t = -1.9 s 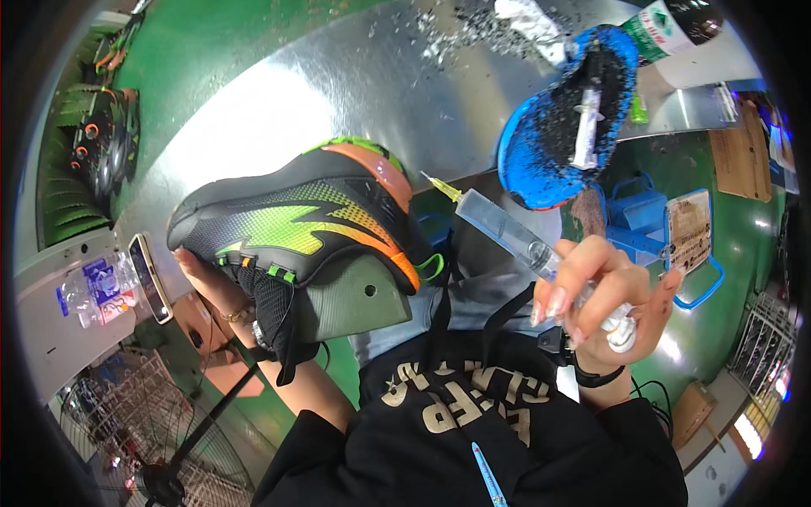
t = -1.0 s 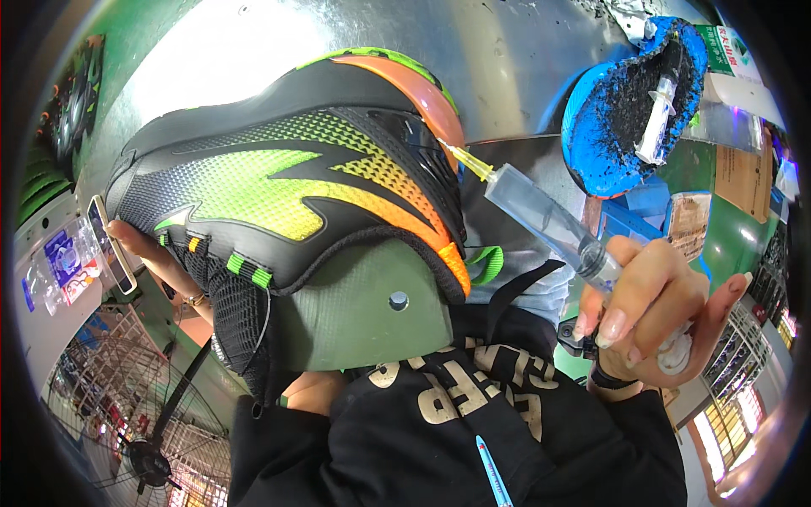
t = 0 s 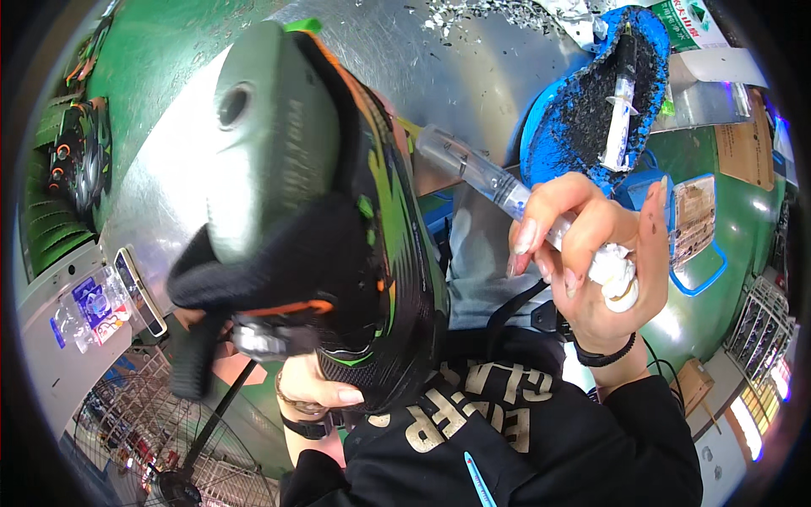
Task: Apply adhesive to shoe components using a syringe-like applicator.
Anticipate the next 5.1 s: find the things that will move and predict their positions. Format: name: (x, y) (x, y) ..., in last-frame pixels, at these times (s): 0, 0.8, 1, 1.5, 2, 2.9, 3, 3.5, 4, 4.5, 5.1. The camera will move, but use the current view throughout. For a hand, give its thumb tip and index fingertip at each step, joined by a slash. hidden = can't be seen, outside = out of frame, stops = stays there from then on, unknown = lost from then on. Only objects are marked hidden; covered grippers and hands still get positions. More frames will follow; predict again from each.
black and green sneaker on a last: (336, 228) (307, 237) (294, 242) (292, 238) (347, 229) (304, 243) (296, 243) (303, 216) (334, 111) (404, 192) (500, 110)
syringe with clear adhesive: (507, 193) (494, 210) (491, 133) (472, 90) (538, 347) (598, 68) (592, 61) (574, 99) stops
syringe with black adhesive: (621, 108) (621, 108) (621, 108) (621, 108) (621, 108) (621, 108) (621, 108) (621, 108) (619, 98) (668, 163) (705, 213)
left hand: (314, 385)/(326, 296) (294, 399)/(306, 306) (294, 396)/(301, 305) (300, 397)/(300, 313) (412, 357)/(426, 269) (268, 341)/(273, 290) (250, 330)/(254, 288) (128, 171)/(150, 124) (202, 58)/(214, 15) (206, 31)/outside (629, 12)/outside
right hand: (675, 190)/(583, 286) (690, 203)/(582, 308) (641, 73)/(624, 197) (617, 6)/(616, 118) (721, 363)/(584, 439) (555, 174)/(584, 142) (554, 182)/(584, 135) (570, 132)/(603, 115) (574, 180)/(605, 131) (703, 181)/(665, 202) unknown

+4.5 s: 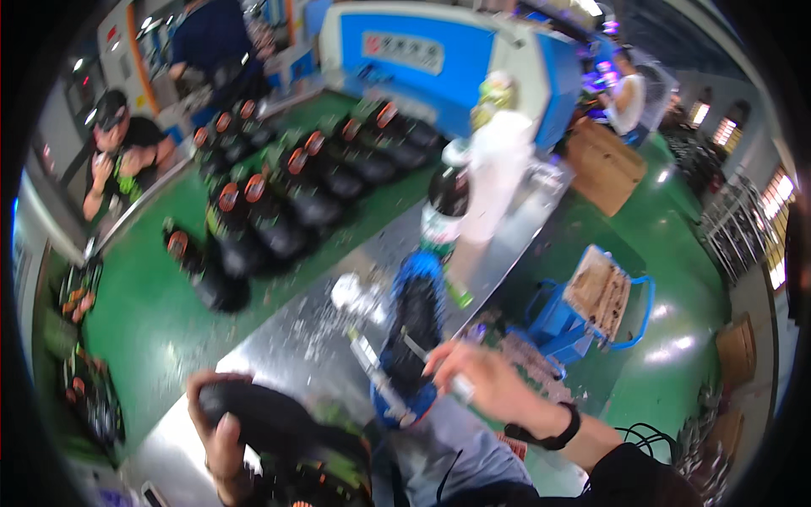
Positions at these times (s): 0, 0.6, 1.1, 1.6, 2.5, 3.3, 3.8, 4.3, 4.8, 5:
black and green sneaker on a last: (298, 450) (296, 433) (287, 431) (279, 440) (276, 458) (294, 455) (322, 445) (323, 442) (328, 435) (326, 428)
syringe with black adhesive: (437, 365) (412, 402) (394, 393) (372, 433) (412, 452) (473, 366) (468, 418) (449, 451) (467, 453) (466, 454)
left hand: (233, 420)/(216, 368) (293, 407)/(274, 347) (242, 393)/(237, 338) (184, 374)/(199, 339) (171, 370)/(171, 357) outside/(286, 498) (393, 499)/(387, 458) (405, 493)/(393, 451) (394, 472)/(398, 427) (384, 460)/(383, 395)
right hand: (449, 363)/(444, 387) (523, 377)/(463, 464) (459, 354)/(452, 431) (423, 387)/(429, 454) (454, 405)/(461, 466) (516, 347)/(487, 393) (532, 408)/(497, 459) (507, 437)/(487, 483) (536, 427)/(511, 495) (538, 447)/(508, 502)

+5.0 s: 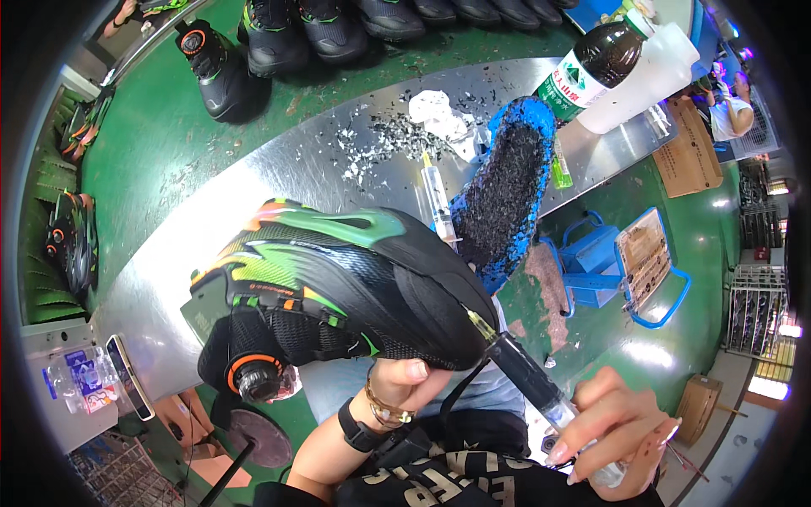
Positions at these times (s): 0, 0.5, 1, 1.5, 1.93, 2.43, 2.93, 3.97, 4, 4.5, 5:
black and green sneaker on a last: (345, 294) (340, 221) (277, 164) (90, 212) (91, 204) stops
black and green sneaker on a last: (218, 72) (218, 72) (218, 72) (218, 72) (218, 72) (218, 72) (217, 67) (249, 361) (251, 357) (224, 333) (217, 295)
syringe with black adhesive: (542, 395) (532, 327) (604, 264) (560, 210) (515, 200) (519, 234) (524, 179) (542, 250) (542, 252) (533, 282) (497, 267)
left hand: (423, 369)/(433, 263) (423, 220)/(437, 183) (340, 144)/(352, 140) (91, 226)/(92, 234) (141, 361)/(113, 358) (142, 367)/(115, 364) (235, 86)/(252, 112) (210, 420)/(201, 397) (190, 405)/(182, 384) (160, 261)/(149, 189) (292, 244)/(282, 123)
right hand: (670, 430)/(571, 481) (612, 446)/(523, 442) (642, 379)/(570, 372) (622, 246)/(565, 275) (585, 239)/(533, 266) (584, 255)/(518, 283) (589, 190)/(527, 217) (617, 243)/(549, 276) (616, 244)/(546, 279) (689, 322)/(559, 374) (766, 291)/(632, 404)

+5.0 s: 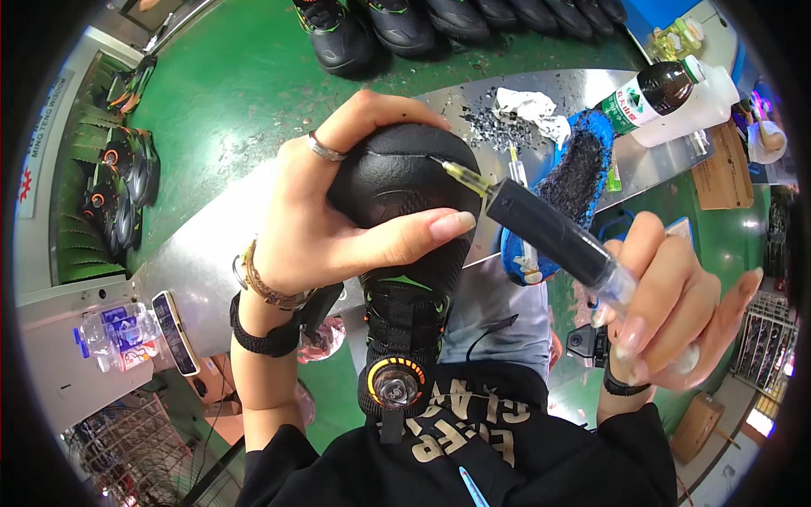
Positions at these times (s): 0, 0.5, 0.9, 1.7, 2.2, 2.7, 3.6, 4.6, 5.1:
black and green sneaker on a last: (405, 260) (354, 235) (324, 253) (314, 274) (324, 265) (352, 305) (397, 281) (403, 230) (394, 218)
syringe with black adhesive: (583, 257) (502, 246) (458, 276) (482, 315) (500, 290) (618, 231) (563, 302) (581, 299) (576, 270)
left hand: (452, 225)/(427, 119) (308, 150)/(313, 96) (233, 144)/(271, 109) (213, 145)/(238, 131) (224, 168)/(243, 163) (343, 368)/(340, 334) (474, 334)/(478, 292) (477, 234)/(486, 200) (482, 223)/(486, 197)
right hand: (742, 301)/(655, 356) (626, 225)/(565, 312) (551, 243)/(513, 329) (565, 286)/(529, 362) (593, 299)/(546, 350) (653, 244)/(624, 270) (671, 353)/(586, 379) (651, 372)/(577, 384) (658, 354)/(571, 356)

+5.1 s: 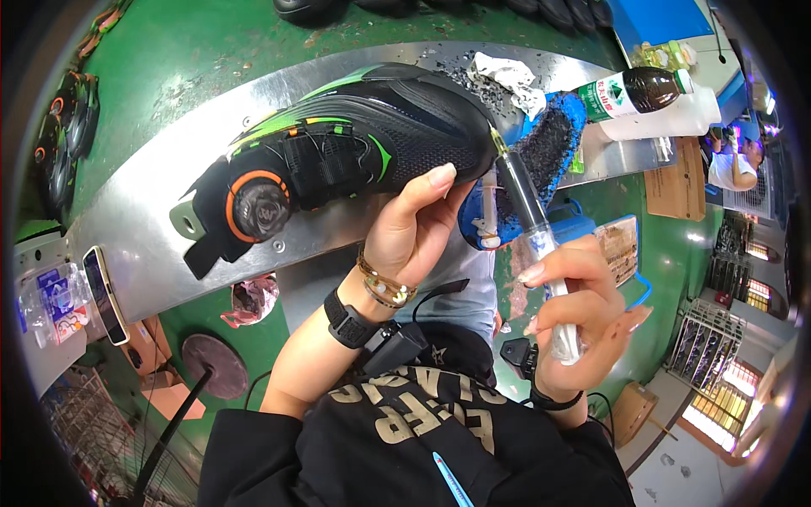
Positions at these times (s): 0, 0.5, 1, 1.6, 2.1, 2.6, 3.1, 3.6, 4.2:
black and green sneaker on a last: (342, 150) (325, 126) (302, 178) (323, 199) (332, 209) (325, 208) (287, 169) (322, 171) (239, 192)
syringe with clear adhesive: (489, 209) (489, 209) (489, 209) (489, 209) (489, 209) (489, 209) (489, 209) (502, 163) (526, 158)
syringe with black adhesive: (537, 234) (519, 250) (483, 88) (520, 109) (467, 107) (560, 127) (537, 155) stops
left hand: (438, 173)/(445, 146) (424, 133)/(440, 119) (378, 224)/(420, 175) (403, 267)/(429, 207) (430, 285)/(442, 215) (390, 307)/(404, 231) (286, 192)/(275, 159) (341, 101)/(320, 86) (170, 193)/(170, 190)
right hand: (637, 326)/(533, 325) (531, 347)/(516, 341) (457, 95)/(479, 64) (526, 149)/(490, 123) (455, 190)/(419, 164) (543, 176)/(524, 174) (479, 195)/(499, 170) (431, 238)/(456, 206) (474, 215)/(476, 185)

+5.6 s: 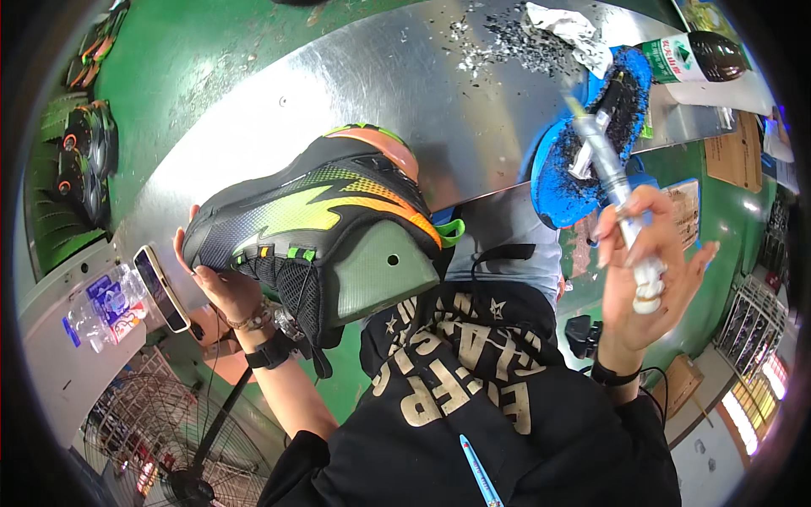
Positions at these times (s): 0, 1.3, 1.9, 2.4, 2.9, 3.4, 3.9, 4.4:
black and green sneaker on a last: (323, 234) (312, 226) (341, 205) (317, 222) (303, 224) (305, 227) (370, 207) (361, 212)
syringe with clear adhesive: (612, 184) (505, 196) (492, 167) (464, 179) (446, 139) (441, 124) (541, 297) (454, 84)
left hand: (192, 267)/(179, 225) (183, 238)/(186, 203) (334, 328)/(317, 253) (293, 342)/(327, 266) (256, 330)/(323, 268) (264, 319)/(323, 258) (415, 322)/(433, 243) (403, 325)/(424, 235)
right hand: (707, 255)/(630, 264) (672, 178)/(589, 261) (622, 142)/(556, 222) (622, 157)/(539, 247) (574, 81)/(545, 179) (568, 37)/(549, 151) (705, 291)/(589, 369) (423, 148)/(432, 102)

